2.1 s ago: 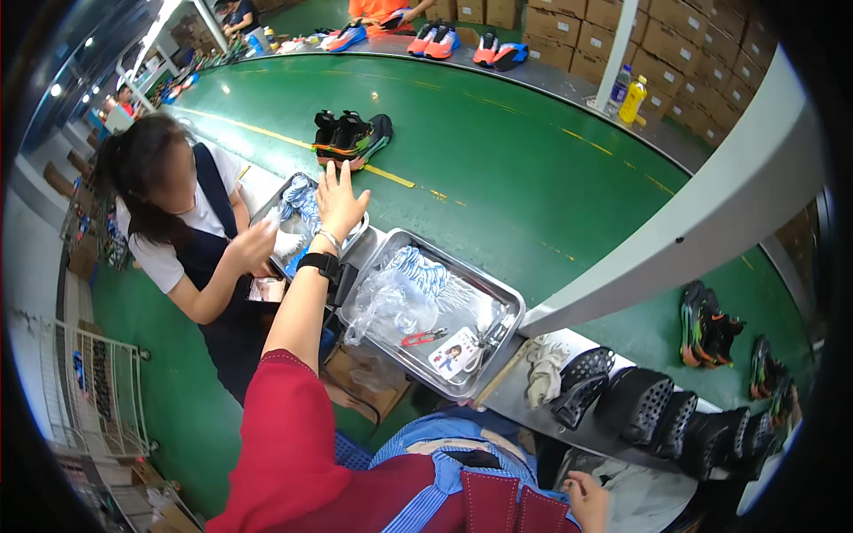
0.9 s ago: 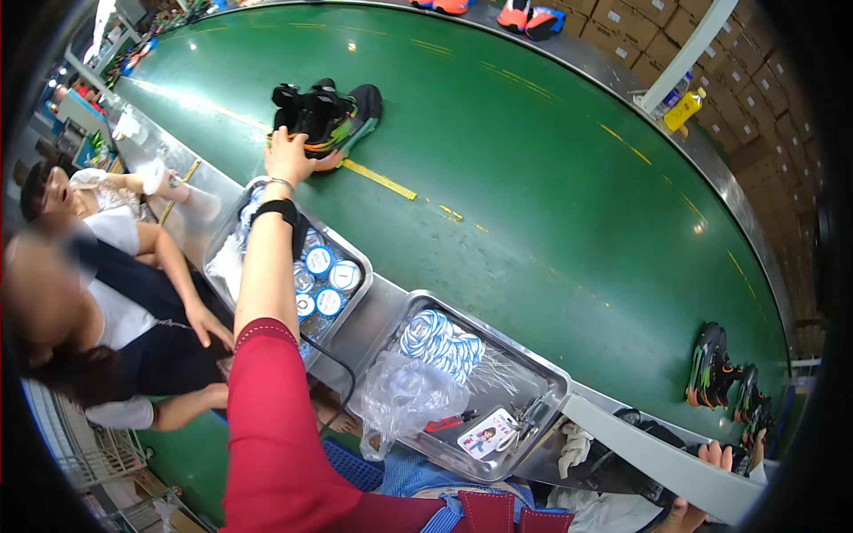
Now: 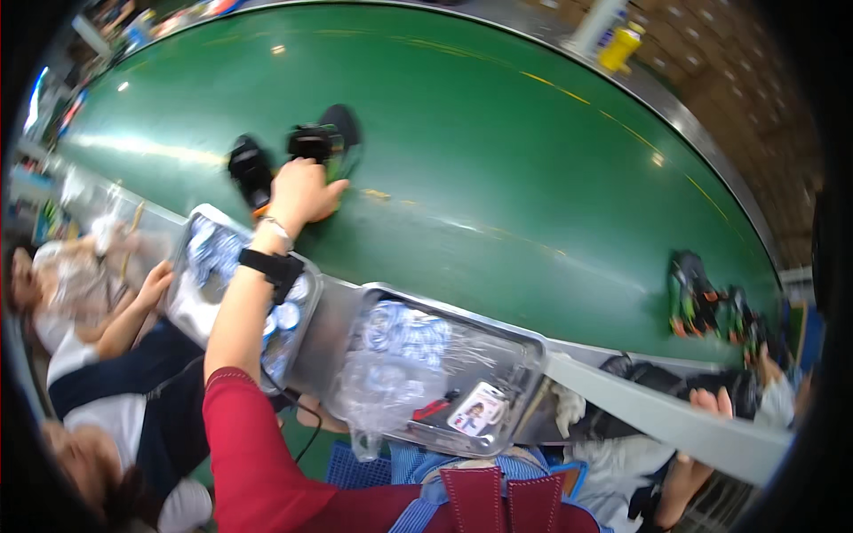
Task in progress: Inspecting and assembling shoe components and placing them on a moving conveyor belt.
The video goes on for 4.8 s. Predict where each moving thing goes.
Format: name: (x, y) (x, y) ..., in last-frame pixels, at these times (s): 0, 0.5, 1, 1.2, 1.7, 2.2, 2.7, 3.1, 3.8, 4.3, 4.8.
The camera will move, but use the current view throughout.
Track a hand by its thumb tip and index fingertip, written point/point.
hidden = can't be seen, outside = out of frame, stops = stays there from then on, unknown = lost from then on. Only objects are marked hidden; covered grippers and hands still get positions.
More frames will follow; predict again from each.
black sneaker with orange and green sole: (328, 147) (325, 144) (359, 167) (378, 180) stops
black left sneaker with orange and green sole: (682, 295) (682, 295) (682, 295) (682, 295) (682, 295) (674, 286) (676, 285) (669, 285) (669, 285) (659, 279) (657, 278)
left hand: (329, 183)/(304, 179) (325, 159)/(317, 143) (712, 321)/(698, 255) (658, 475)/(680, 354) (690, 335)/(706, 312) (664, 285)/(677, 275) (665, 287)/(679, 277) (652, 294)/(667, 276) (668, 260)/(672, 232) (679, 247)/(664, 237) (679, 239)/(665, 238)
right hand: (686, 446)/(719, 386) (634, 432)/(662, 395) (657, 439)/(700, 404) (689, 444)/(699, 425) (578, 458)/(576, 455) (550, 448)/(545, 446) (585, 408)/(586, 399) (609, 420)/(605, 415) (638, 398)/(640, 397) stops

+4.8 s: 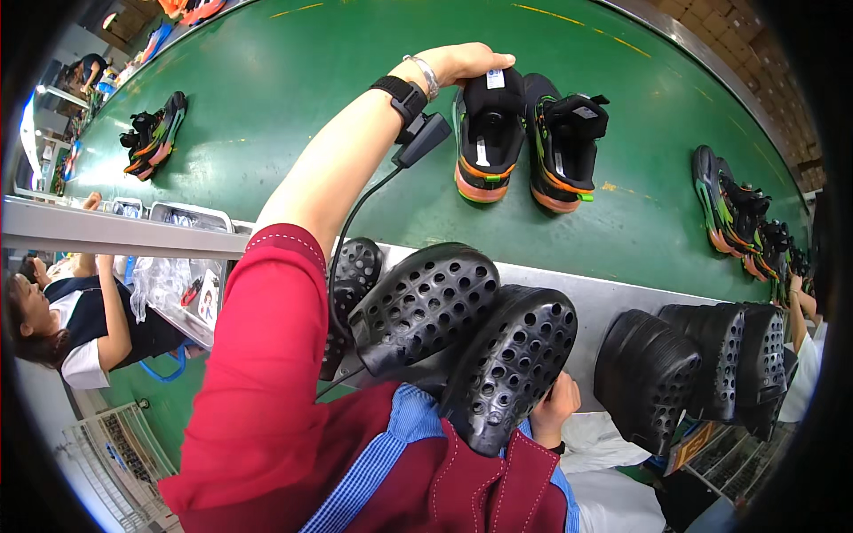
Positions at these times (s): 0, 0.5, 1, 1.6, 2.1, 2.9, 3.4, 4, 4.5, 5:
black left sneaker with orange and green sole: (488, 133) (491, 138) (484, 143) (462, 153) stops
black right sneaker with orange and green sole: (562, 144) (562, 144) (562, 144) (535, 150) (535, 164) stops
stack of black perforated shoe inserts: (420, 309) (420, 309) (420, 309) (420, 309) (420, 309) (509, 364) (526, 360) (516, 384) (481, 383) (495, 417)
stack of black perforated shoe inserts: (510, 366) (510, 366) (510, 366) (510, 366) (510, 366) (588, 362) (605, 372) (585, 382) (537, 367) (571, 406)
black perforated plastic shoe insert: (336, 333) (336, 333) (336, 333) (336, 333) (336, 333) (336, 333) (336, 333) (355, 266) (392, 288) (555, 348)
black perforated plastic shoe insert: (355, 270) (355, 270) (355, 270) (355, 270) (355, 270) (355, 270) (355, 270) (396, 224) (418, 251) (600, 292)
left hand: (514, 61)/(505, 76) (509, 106)/(506, 89) (482, 114)/(493, 86) (541, 127)/(539, 99) (488, 147)/(483, 100) (497, 406)/(495, 331) (407, 358)/(411, 323) (386, 251)/(362, 197) (415, 261)/(400, 214) (593, 253)/(599, 194)
right hand: (549, 376)/(547, 374) (557, 377)/(556, 373) (556, 379)/(556, 373) (547, 383)/(549, 374) (557, 378)/(560, 365) (607, 385)/(596, 349) (594, 408)/(573, 378) (618, 407)/(601, 354) (576, 395)/(579, 350) (642, 396)/(662, 335)

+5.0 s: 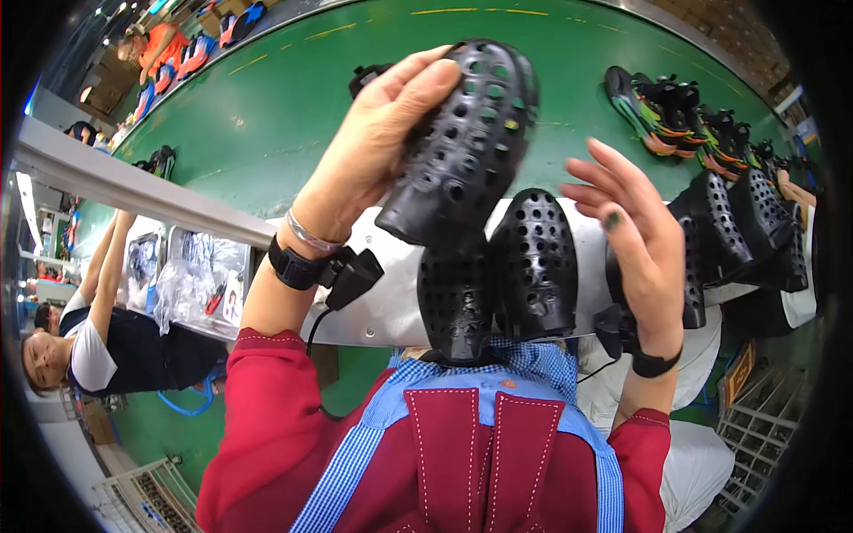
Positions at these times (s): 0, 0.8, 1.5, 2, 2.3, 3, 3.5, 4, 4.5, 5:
black perforated plastic shoe insert: (456, 149) (550, 188) (419, 219) (439, 244) (437, 239) (432, 219) (466, 209) (474, 216) (487, 218) (495, 223)
black perforated plastic shoe insert: (490, 113) (584, 125) (591, 134) (574, 149) (570, 154) (583, 168) (608, 166) (608, 176) (615, 174) (640, 177)
left hand: (448, 70)/(467, 59) (569, 190)/(526, 58) (494, 78)/(504, 101) (499, 133)/(507, 157) (500, 120)/(509, 150) (529, 126)/(515, 154) (552, 108)/(543, 144) (556, 116)/(540, 144) (572, 110)/(559, 145) (592, 107)/(584, 119)
right hand: (602, 210)/(593, 152) (623, 176)/(594, 166) (603, 204)/(603, 182) (587, 212)/(583, 186) (581, 213)/(578, 183) (618, 238)/(609, 204) (591, 245)/(611, 221) (590, 259)/(608, 237) (597, 260)/(613, 240) (611, 279)/(635, 258)

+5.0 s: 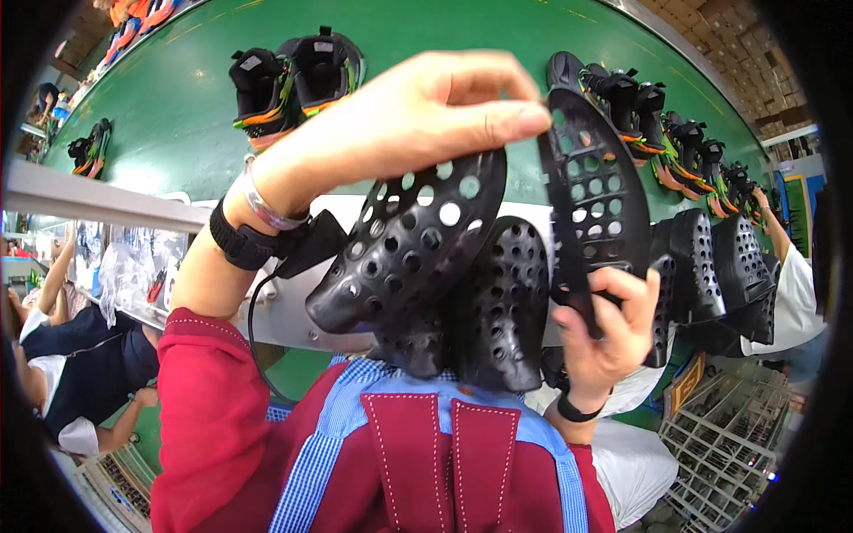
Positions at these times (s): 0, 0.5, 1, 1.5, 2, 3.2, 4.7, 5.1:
black left sneaker with orange and green sole: (586, 80) (586, 80) (586, 80) (586, 80) (586, 80) (606, 95) (485, 104) (485, 104)
black right sneaker with orange and green sole: (640, 115) (640, 115) (640, 115) (640, 115) (640, 115) (645, 121) (540, 111) (540, 111)
stack of black perforated shoe inserts: (411, 344) (411, 344) (411, 344) (411, 344) (411, 344) (411, 344) (411, 344) (492, 258)
stack of black perforated shoe inserts: (504, 304) (504, 304) (506, 300) (523, 293) (528, 289) (499, 301) (546, 292) (554, 257)
black perforated plastic shoe insert: (411, 240) outside (327, 304) (418, 342) (442, 302) (524, 282) (524, 282) (513, 265)
black perforated plastic shoe insert: (596, 200) (415, 400) (422, 277) hidden hidden hidden hidden hidden
left hand: (545, 121)/(534, 130) (317, 188)/(427, 176) (404, 189)/(391, 159) (441, 179)/(430, 198) (452, 248)/(443, 177) (607, 157)/(620, 124) (456, 203)/(463, 168) (450, 231)/(447, 202)
right hand: (541, 312)/(573, 295) (642, 401)/(636, 294) (550, 317)/(557, 285) (563, 322)/(566, 296) (587, 312)/(575, 260) (549, 298)/(553, 283) (590, 300)/(578, 268) (596, 286)/(576, 251)

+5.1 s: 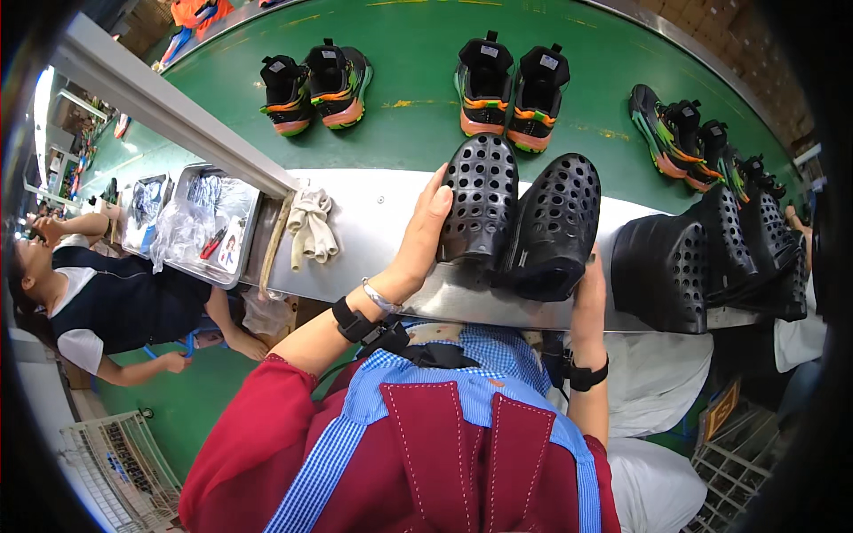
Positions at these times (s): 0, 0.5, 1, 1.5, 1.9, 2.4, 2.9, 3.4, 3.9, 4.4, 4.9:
black left sneaker with orange and green sole: (484, 85) (484, 85) (484, 85) (484, 85) (484, 85) (484, 85) (450, 73) (451, 83) (445, 74) (444, 81) (450, 59)
stack of black perforated shoe inserts: (477, 213) (486, 208) (475, 198) stops
stack of black perforated shoe inserts: (550, 227) (568, 211) stops
black perforated plastic shoe insert: (478, 197) (464, 173) (478, 167) (466, 171) (394, 19) outside (485, 69) (473, 80) (538, 46) (528, 126) (530, 124)
left hand: (441, 191)/(449, 177) (458, 191)/(455, 171) (445, 182)/(458, 164) (441, 153)/(455, 138) outside outside (497, 130)/(484, 125) (498, 151)/(484, 148) (477, 130)/(473, 116) (509, 136)/(501, 126) (456, 117)/(475, 86)
right hand: (595, 254)/(578, 227) (510, 273)/(511, 207) (501, 276)/(498, 211) (515, 294)/(527, 232) (519, 85)/(486, 6) (460, 28)/(486, 37) (520, 86)/(542, 89) (511, 98)/(534, 99) (572, 61)/(604, 67) (580, 205)/(630, 177) (480, 260)/(507, 179)

